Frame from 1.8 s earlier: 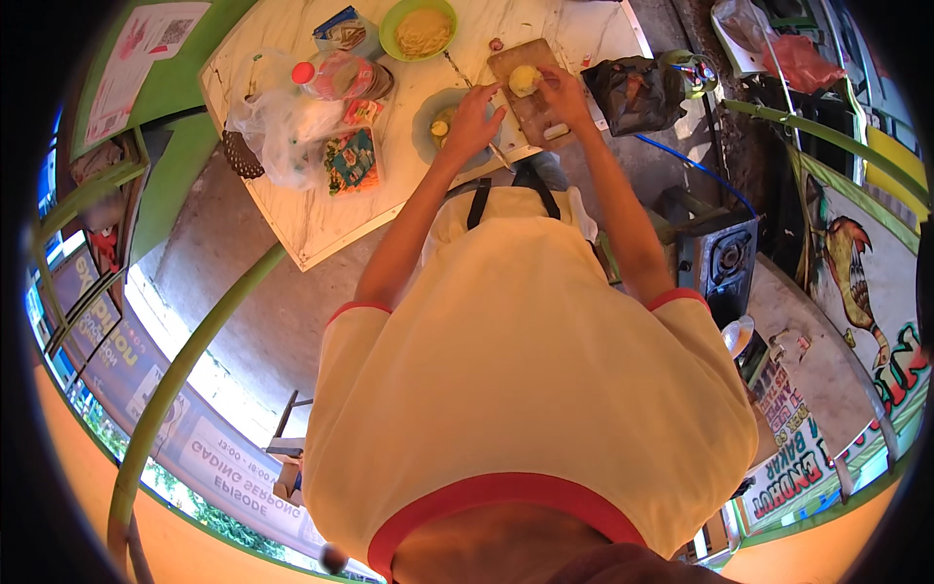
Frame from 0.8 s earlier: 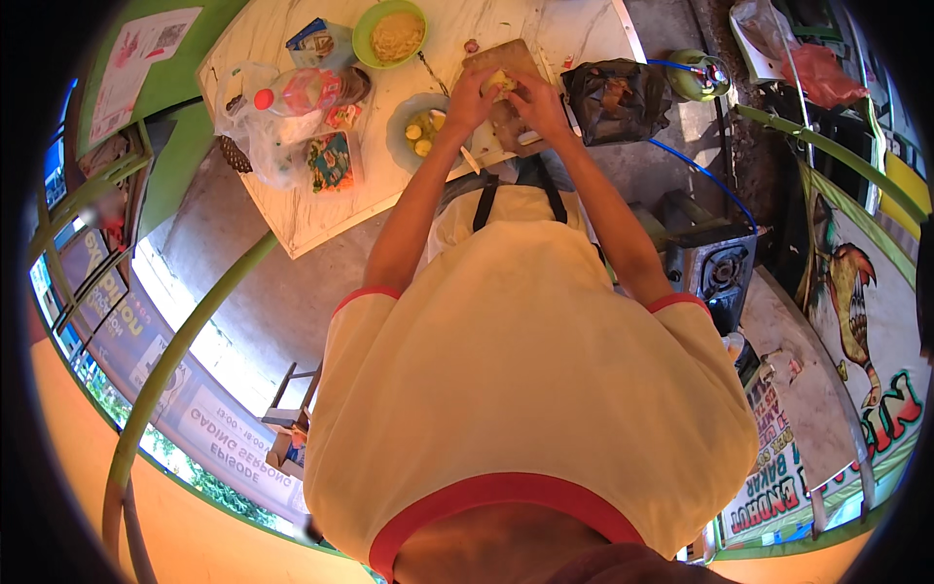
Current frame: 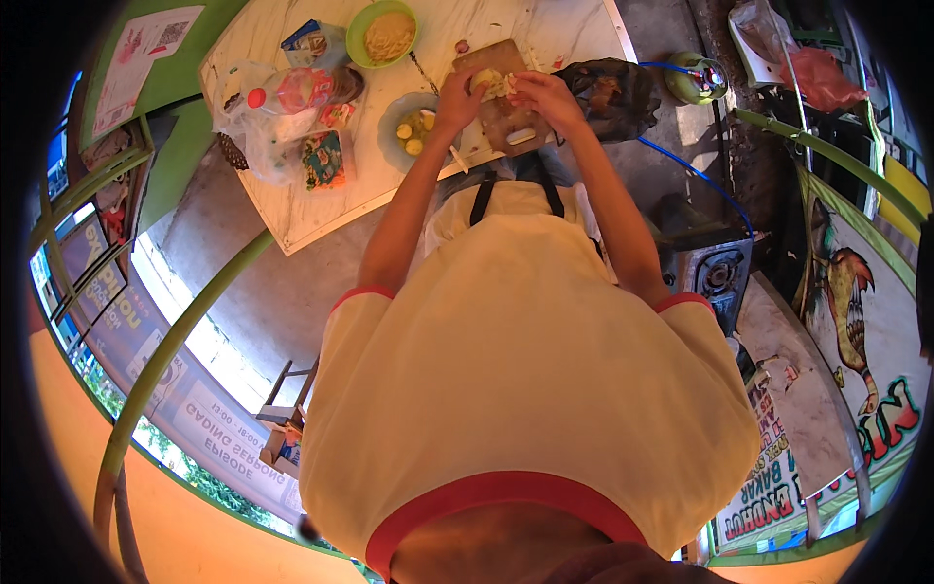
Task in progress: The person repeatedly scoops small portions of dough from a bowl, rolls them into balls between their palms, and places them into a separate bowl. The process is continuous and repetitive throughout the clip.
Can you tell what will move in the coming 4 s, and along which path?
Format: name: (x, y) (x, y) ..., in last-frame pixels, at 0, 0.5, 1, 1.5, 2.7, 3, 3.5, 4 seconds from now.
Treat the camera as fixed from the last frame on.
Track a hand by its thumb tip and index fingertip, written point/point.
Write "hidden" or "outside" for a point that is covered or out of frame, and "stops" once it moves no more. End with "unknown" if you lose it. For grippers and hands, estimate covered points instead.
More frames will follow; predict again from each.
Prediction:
small yellow dough ball: (511, 85) (520, 86) (534, 85) (463, 131) (399, 185) (379, 206) (390, 181) (400, 161)
left hand: (486, 84)/(479, 68) (470, 94)/(463, 78) (446, 110)/(450, 100) (476, 95)/(501, 108) (358, 130)/(408, 79) (300, 149)/(360, 74) (337, 130)/(387, 92) (370, 110)/(420, 112)
right hand: (514, 81)/(509, 79) (513, 95)/(523, 79) (518, 89)/(530, 80) (449, 148)/(452, 127) (395, 198)/(366, 106) (367, 228)/(345, 141) (470, 89)/(454, 133) (388, 172)/(377, 149)

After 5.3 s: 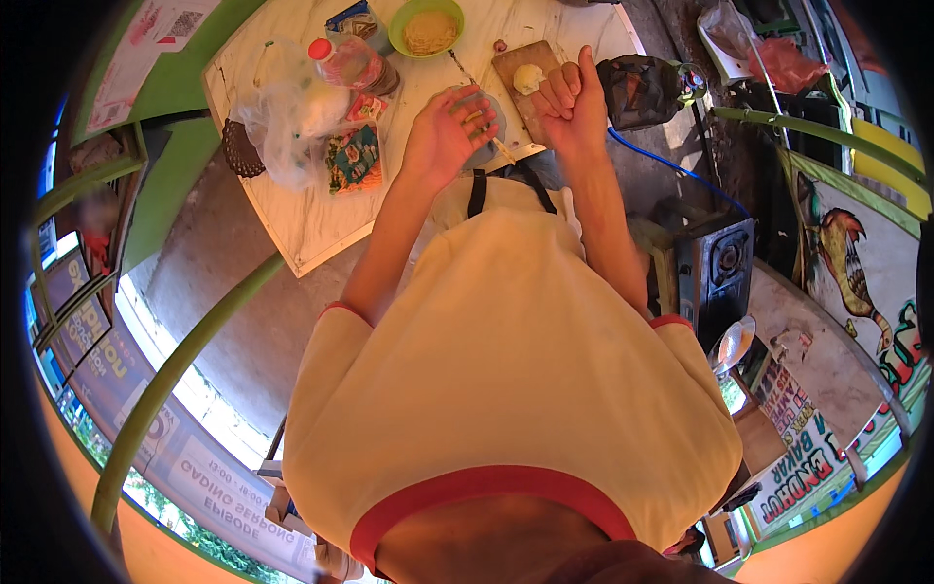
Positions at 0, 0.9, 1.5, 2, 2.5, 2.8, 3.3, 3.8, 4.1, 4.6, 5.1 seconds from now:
small yellow dough ball: hidden hidden hidden (503, 110) (491, 114) (484, 116) (512, 125) (484, 110) (489, 116) (501, 131) (521, 155)
left hand: (448, 89)/(477, 91) (511, 71)/(517, 84) (475, 67)/(515, 68) (496, 69)/(517, 84) (430, 70)/(447, 50) (463, 78)/(494, 71) (521, 129)/(512, 110) (469, 81)/(496, 90) (509, 95)/(522, 91) (449, 61)/(515, 48) (433, 124)/(452, 16)
right hand: (586, 52)/(572, 86) (555, 67)/(518, 66) (509, 81)/(494, 99) (550, 69)/(510, 63) (599, 52)/(560, 95) (507, 85)/(494, 73) (532, 90)/(504, 99) (535, 92)/(505, 70) (541, 71)/(504, 73) (497, 98)/(476, 92) (561, 126)/(507, 31)

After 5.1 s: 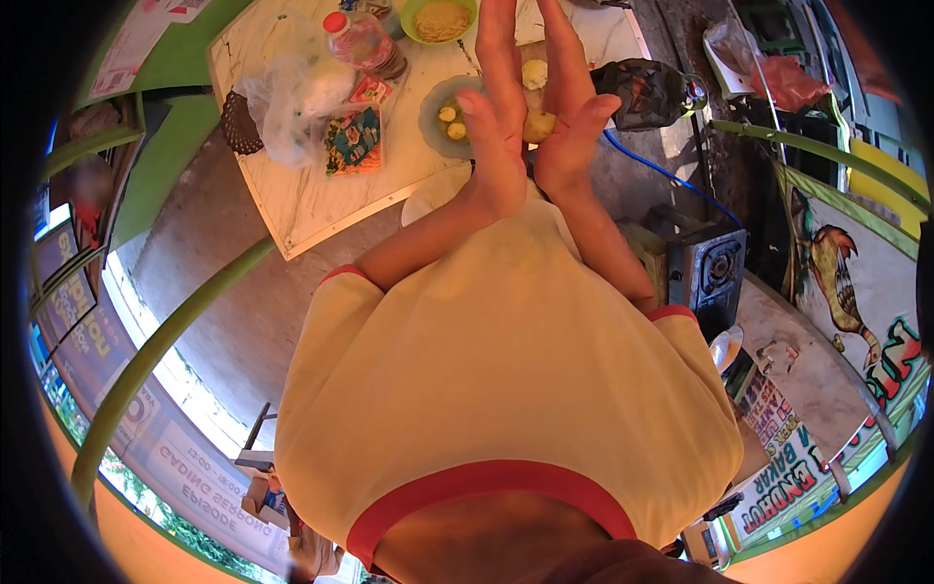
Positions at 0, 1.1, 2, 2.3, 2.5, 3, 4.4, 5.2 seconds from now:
small yellow dough ball: (539, 127) (563, 165) (521, 109) (499, 91) (519, 74) hidden (548, 134) (555, 154)
left hand: (459, 81)/outside (448, 102)/outside (445, 13)/outside (440, 26)/outside (438, 25)/(502, 4) (469, 49)/(517, 41) (447, 96)/outside unknown
right hand: (585, 97)/(532, 10) (670, 100)/outside (573, 77)/(563, 7) (509, 114)/(497, 69) (528, 84)/(513, 49) (607, 38)/(597, 97) (611, 143)/(539, 15) (682, 177)/(595, 2)

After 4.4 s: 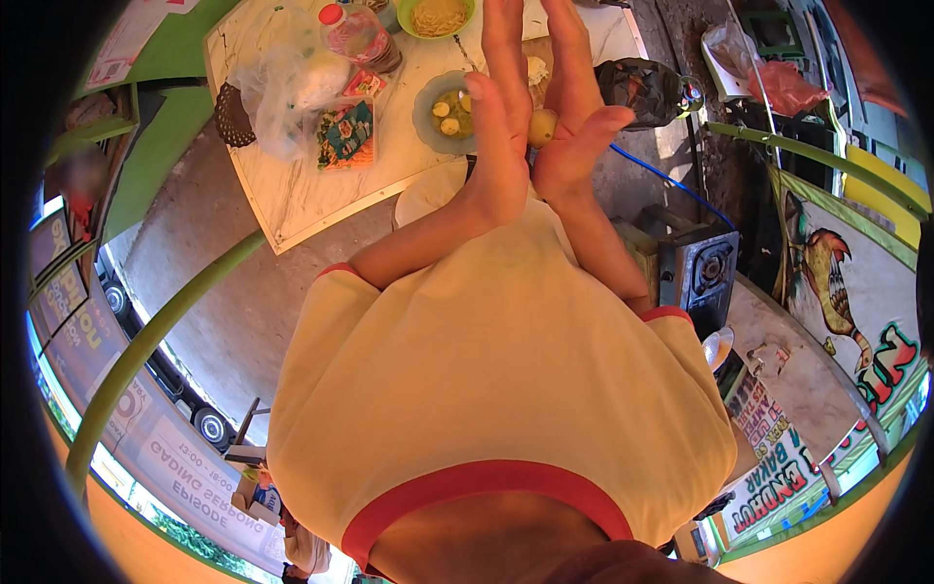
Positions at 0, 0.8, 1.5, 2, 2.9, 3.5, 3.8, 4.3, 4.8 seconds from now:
small yellow dough ball: (541, 127) (548, 148) (525, 117) (517, 86) (530, 86) (511, 84) (502, 82) (485, 83) (504, 81)
right hand: (606, 137)/(536, 8) (677, 173)/outside (644, 82)/(581, 6) (519, 99)/(517, 72) (543, 100)/(547, 77) (559, 84)/(555, 73) (549, 72)/(549, 68) (534, 68)/(534, 61) (570, 56)/(532, 50)

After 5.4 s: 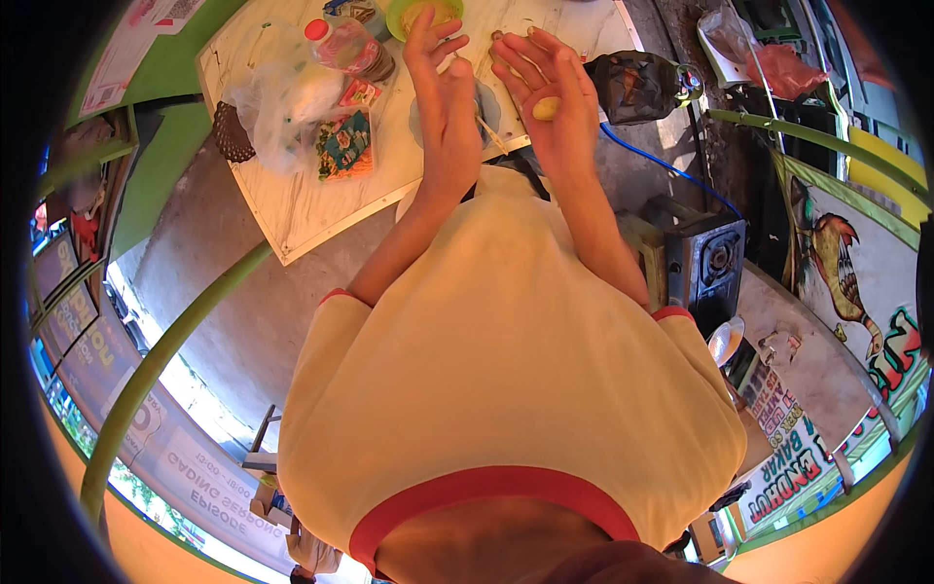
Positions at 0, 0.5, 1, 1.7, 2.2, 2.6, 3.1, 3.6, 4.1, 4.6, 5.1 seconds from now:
small yellow dough ball: (546, 108) (513, 127) (502, 101) (491, 101) (519, 121) (511, 125) (534, 85) (549, 60) (523, 62) (495, 66) (508, 62)
left hand: (478, 67)/(457, 18) (453, 51)/(472, 9) (494, 43)/(504, 21) (481, 40)/(499, 20) (439, 56)/outside (397, 54)/outside (425, 54)/(454, 32) (435, 56)/(465, 34) (493, 36)/(528, 10) (449, 21)/(496, 33) (497, 39)/(524, 46)
right hand: (567, 53)/(524, 36) (566, 123)/(517, 18) (529, 132)/(513, 87) (521, 109)/(511, 87) (584, 125)/outside (557, 101)/(474, 64) (584, 34)/(562, 71) (570, 34)/(526, 32) (581, 29)/(534, 80) (582, 80)/(530, 35) (568, 43)/(533, 25)

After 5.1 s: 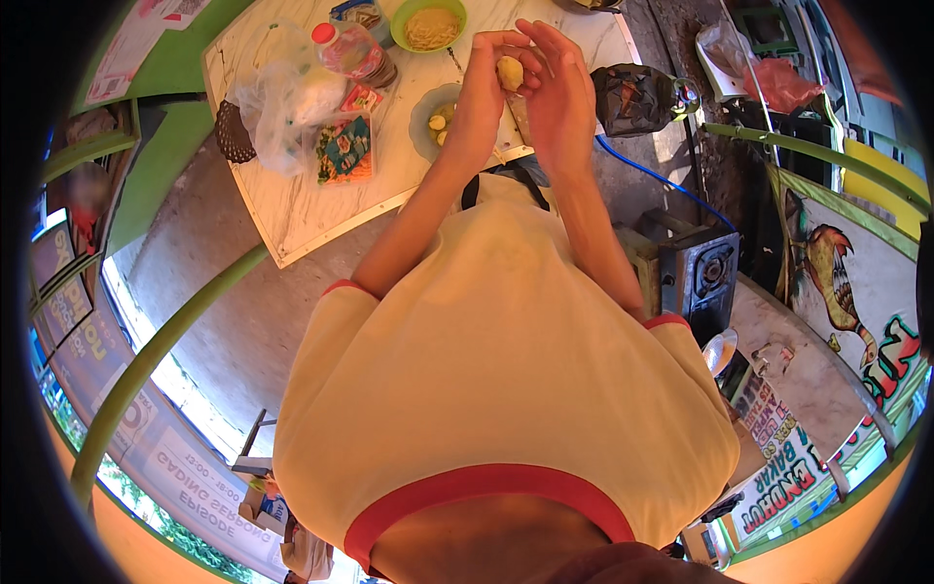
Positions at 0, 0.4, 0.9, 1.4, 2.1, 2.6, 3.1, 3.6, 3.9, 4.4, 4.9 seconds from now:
small yellow dough ball: (509, 72) (515, 91) (520, 112) (522, 118) (544, 111) (504, 120) (519, 141) (508, 158) (522, 152) (526, 157) hidden
left hand: (500, 49)/(525, 57) (484, 72)/(486, 42) (502, 63)/(540, 84) (493, 77)/(530, 84) (465, 99)/(485, 98) (480, 56)/(542, 53) (446, 81)/(477, 22) (419, 126)/outside (440, 124)/outside (475, 62)/outside (567, 143)/outside
right hand: (568, 54)/(534, 37) (574, 46)/(555, 76) (555, 86)/(531, 82) (529, 120)/(529, 100) (556, 79)/(543, 95) (542, 103)/(497, 78) (599, 150)/(505, 11) (560, 180)/(495, 26) (556, 176)/(521, 23) (590, 211)/(529, 39) (720, 221)/(653, 26)

